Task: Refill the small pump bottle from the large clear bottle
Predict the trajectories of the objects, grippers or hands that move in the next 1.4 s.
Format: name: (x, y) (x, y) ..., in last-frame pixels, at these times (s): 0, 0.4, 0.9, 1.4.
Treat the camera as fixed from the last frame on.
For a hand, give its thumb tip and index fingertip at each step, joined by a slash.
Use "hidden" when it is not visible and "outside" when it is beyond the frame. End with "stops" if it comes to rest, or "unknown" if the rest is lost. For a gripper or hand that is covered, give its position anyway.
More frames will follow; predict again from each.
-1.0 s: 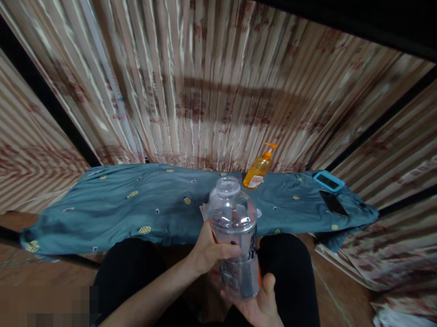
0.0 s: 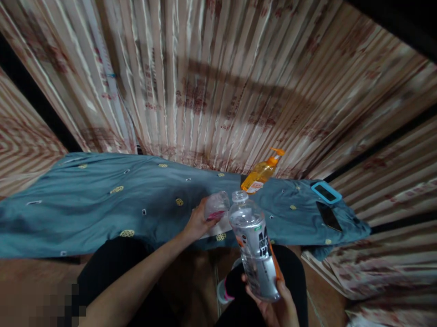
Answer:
left hand: (218, 219)/(214, 201) (220, 222)/(216, 200) (222, 206)/(224, 194) (225, 201)/(227, 196)
right hand: (279, 276)/(260, 263) (281, 274)/(265, 259) (280, 274)/(262, 260) (287, 278)/(272, 266)

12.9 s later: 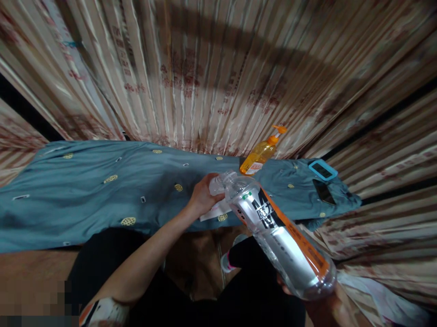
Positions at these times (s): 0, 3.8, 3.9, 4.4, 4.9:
right hand: (322, 291)/(299, 253) (307, 292)/(300, 254) stops

